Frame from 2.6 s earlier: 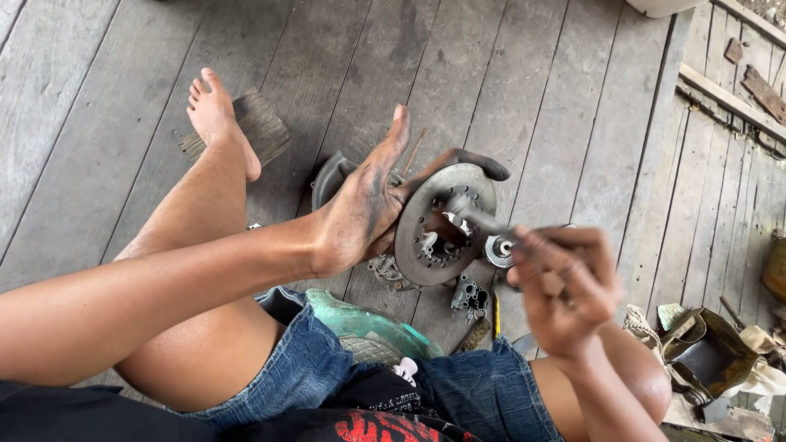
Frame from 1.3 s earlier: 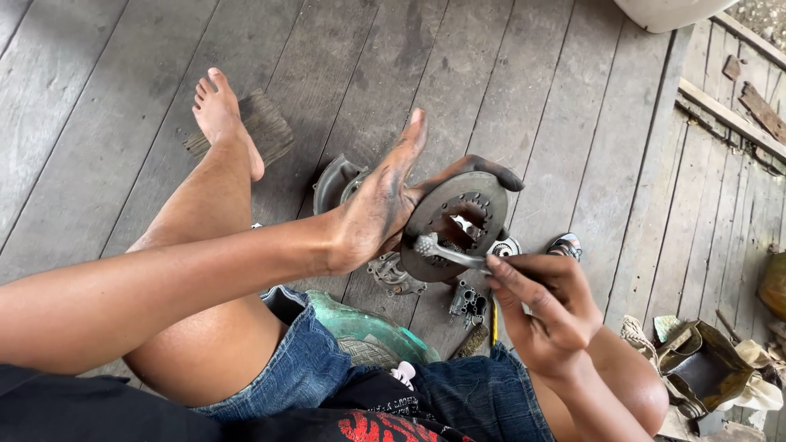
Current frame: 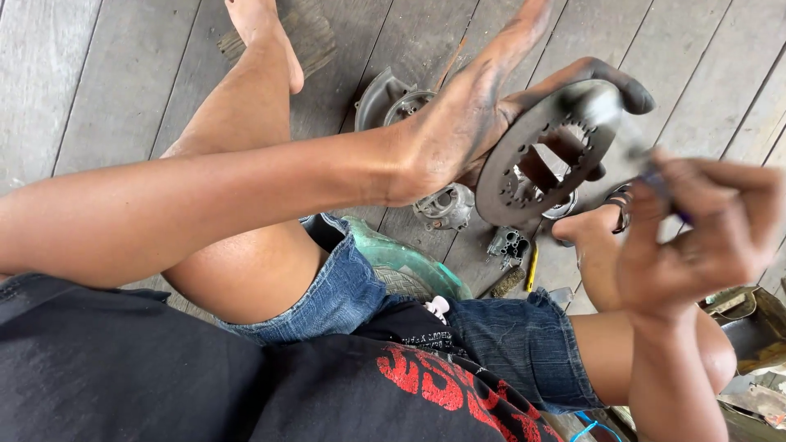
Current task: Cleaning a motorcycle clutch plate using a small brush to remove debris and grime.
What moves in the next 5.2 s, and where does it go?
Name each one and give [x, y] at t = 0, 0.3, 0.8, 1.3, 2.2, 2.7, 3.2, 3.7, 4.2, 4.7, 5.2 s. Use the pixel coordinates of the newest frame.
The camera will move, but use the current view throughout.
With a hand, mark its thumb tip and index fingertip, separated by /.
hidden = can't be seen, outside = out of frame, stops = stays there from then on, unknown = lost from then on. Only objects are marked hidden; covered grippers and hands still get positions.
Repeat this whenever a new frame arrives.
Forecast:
metal clutch plate: [547, 153] [543, 171] [541, 187] [536, 176] [534, 162] [530, 154] [515, 148] [512, 154] [503, 174] [503, 171] [497, 170]
toothbrush with blue grip: [645, 169] [596, 184] [631, 192] [594, 208] [547, 229] [535, 217] [578, 171] [574, 172] [557, 186] [533, 219] [522, 208]
left hand: [509, 9]/[592, 9] [509, 33]/outside [524, 54]/[594, 16] [500, 37]/[602, 59] [518, 14]/[626, 119] outside/[567, 15] [458, 51]/outside [463, 12]/[552, 33] [490, 124]/[492, 22] [487, 62]/[510, 19] [472, 30]/[530, 45]
right hand: [639, 174]/[650, 162] [586, 196]/[614, 185] [618, 220]/[638, 207] [594, 223]/[611, 211] [566, 229]/[578, 218] [549, 231]/[565, 216] [571, 205]/[585, 193] [572, 204]/[589, 182] [561, 208]/[584, 186] [545, 240]/[564, 219] [536, 228]/[551, 208]

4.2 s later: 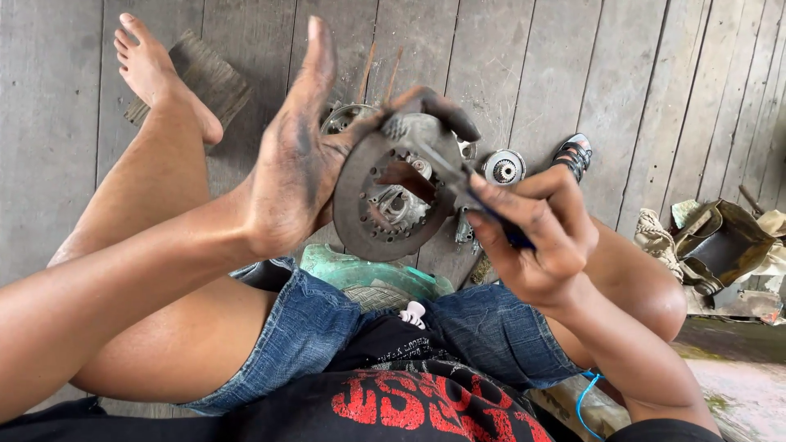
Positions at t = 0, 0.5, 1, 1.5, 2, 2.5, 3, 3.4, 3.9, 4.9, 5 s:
metal clutch plate: [397, 188] [396, 185] [385, 188] [387, 181] [396, 176] [399, 175] [401, 172] [402, 167] [393, 173] [359, 203] [391, 187]
toothbrush with blue grip: [462, 184] [449, 221] [433, 213] [440, 201] [419, 209] [421, 214] [424, 216] [436, 212] [436, 216] [431, 253] [428, 259]
left hand: [359, 146]/[347, 34] [330, 86]/[366, 26] [291, 61]/[392, 50] [298, 34]/[446, 121] [305, 35]/[451, 122] [307, 33]/[447, 125] [314, 28]/[449, 123] [324, 26]/[454, 124] [312, 40]/[439, 122] [371, 227]/[420, 145] [375, 205]/[443, 142]
right hand: [473, 205]/[485, 180] [467, 239]/[476, 217] [454, 230]/[458, 209] [463, 219]/[466, 196] [447, 229]/[448, 209] [451, 230]/[450, 212] [454, 232]/[452, 213] [462, 231]/[463, 209] [459, 233]/[458, 213] [468, 256]/[457, 247] [457, 258]/[454, 251]

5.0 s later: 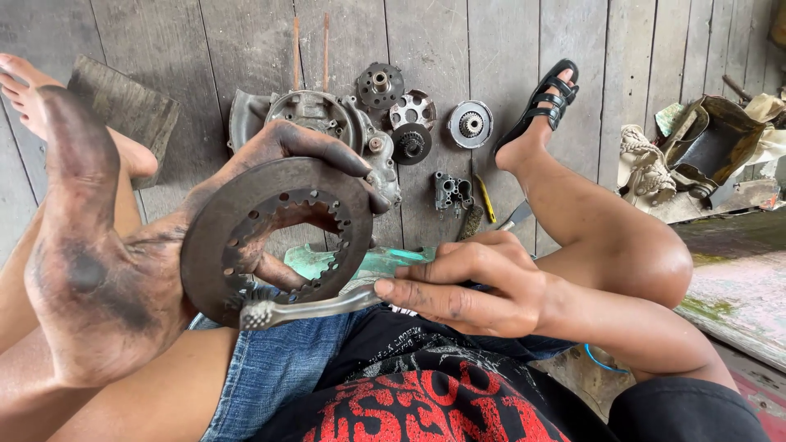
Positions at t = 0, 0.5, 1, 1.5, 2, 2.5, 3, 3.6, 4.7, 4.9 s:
metal clutch plate: [278, 242] [253, 239] [259, 236] [283, 250] [304, 244] [293, 241] [293, 243] [323, 250] [309, 216] [306, 212]
toothbrush with blue grip: [361, 296] [347, 276] [343, 246] [342, 244] [343, 253] [336, 242] [366, 188] [374, 222] [363, 233] [384, 194]
left hand: [255, 277]/[342, 162] [53, 157]/[263, 131] [153, 209]/[53, 102] [124, 186]/[296, 149] [263, 236]/[141, 205] [116, 113]/[341, 150] [97, 106]/[339, 145] [176, 135]/[312, 118] [109, 102]/[311, 92] [122, 137]/[241, 63]
right hand: [398, 283]/[388, 283] [385, 270]/[370, 262] [384, 252]/[372, 237] [383, 252]/[371, 232] [379, 260]/[368, 241] [378, 253]/[362, 235] [394, 217]/[388, 195] [409, 234]/[394, 220] [393, 240]/[382, 224] [405, 217]/[398, 197]

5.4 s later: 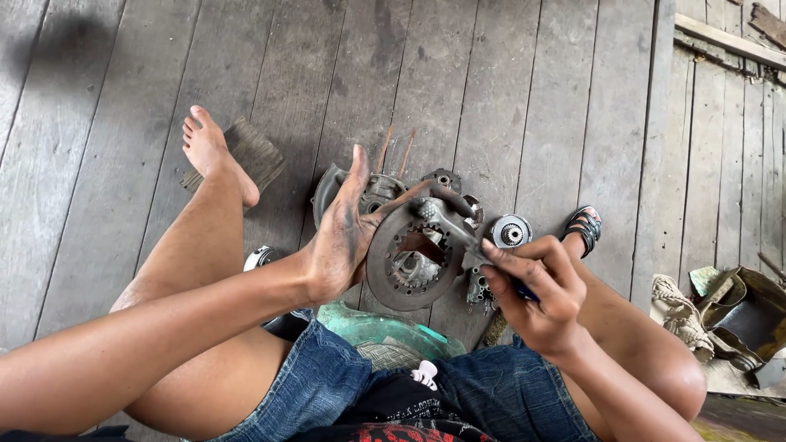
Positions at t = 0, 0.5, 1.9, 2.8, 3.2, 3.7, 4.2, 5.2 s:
toothbrush with blue grip: [478, 249] [463, 264] [452, 284] [461, 269] [471, 258] [487, 237] [465, 255] [452, 282]
left hand: [346, 152]/[438, 176] [348, 198]/[372, 136] [354, 154]/[413, 159] [349, 150]/[419, 161] [344, 149]/[441, 178] [337, 148]/[426, 170] [335, 157]/[406, 158] [334, 196]/[362, 131]
right hand: [483, 273]/[490, 252] [476, 282]/[479, 263] [471, 294]/[469, 278] [475, 287]/[475, 272] [482, 280]/[486, 262] [491, 263]/[499, 242] [475, 281]/[478, 257] [466, 294]/[468, 276]

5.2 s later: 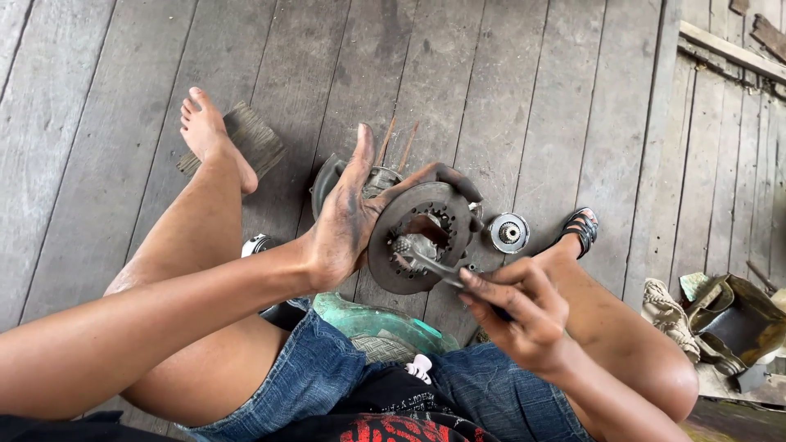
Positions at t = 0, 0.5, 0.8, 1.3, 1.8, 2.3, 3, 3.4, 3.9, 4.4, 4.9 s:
toothbrush with blue grip: [456, 279] [470, 253] [433, 298] [453, 267] [474, 235] [472, 242] [474, 240] [471, 244] [483, 230] [476, 248] [441, 271]
left hand: [341, 188]/[368, 123] [329, 143]/[432, 165] [339, 137]/[439, 169] [336, 136]/[438, 172] [337, 137]/[446, 174] [337, 139]/[422, 161] [338, 135]/[435, 168] [342, 133]/[437, 172] [342, 132]/[438, 166] stops
right hand: [470, 291]/[473, 272] [481, 279]/[485, 257] [459, 308]/[455, 287] [469, 288]/[467, 269] [481, 265]/[483, 250] [475, 273]/[479, 247] [479, 267]/[482, 248] [479, 271]/[480, 248] [487, 260]/[495, 237] [478, 266]/[481, 249] [462, 288]/[460, 270]

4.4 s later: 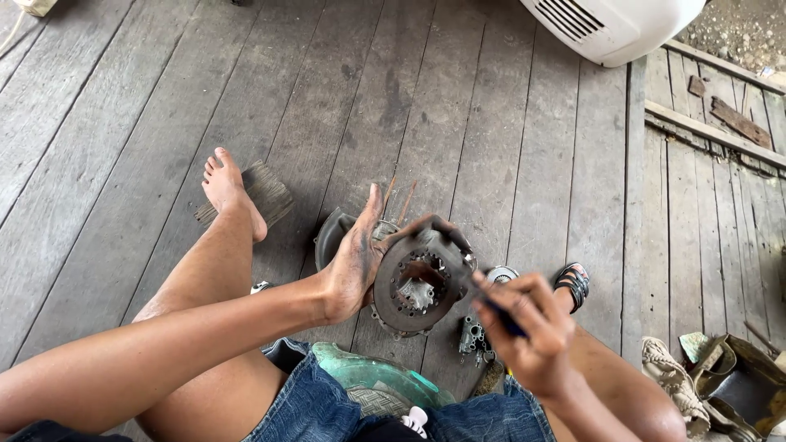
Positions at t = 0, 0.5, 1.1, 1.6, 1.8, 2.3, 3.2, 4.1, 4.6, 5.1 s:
toothbrush with blue grip: [475, 287] [444, 309] [478, 273] [452, 304] [484, 276] [473, 278] [435, 318] [462, 296] [449, 311] [445, 310]
left hand: [364, 188]/[439, 215] [361, 185]/[436, 212] [358, 184]/[441, 213] [357, 180]/[446, 213] [350, 181]/[441, 208] [359, 187]/[450, 223] [361, 184]/[436, 211] [378, 213]/[393, 195] [369, 187]/[450, 222] [358, 185]/[435, 218]
right hand: [478, 304]/[480, 288] [463, 326]/[461, 308] [482, 302]/[485, 281] [468, 319]/[472, 309] [486, 304]/[489, 290] [477, 307]/[479, 282] [459, 330]/[455, 314] [469, 319]/[470, 298] [463, 328]/[464, 307] [464, 327]/[462, 307]

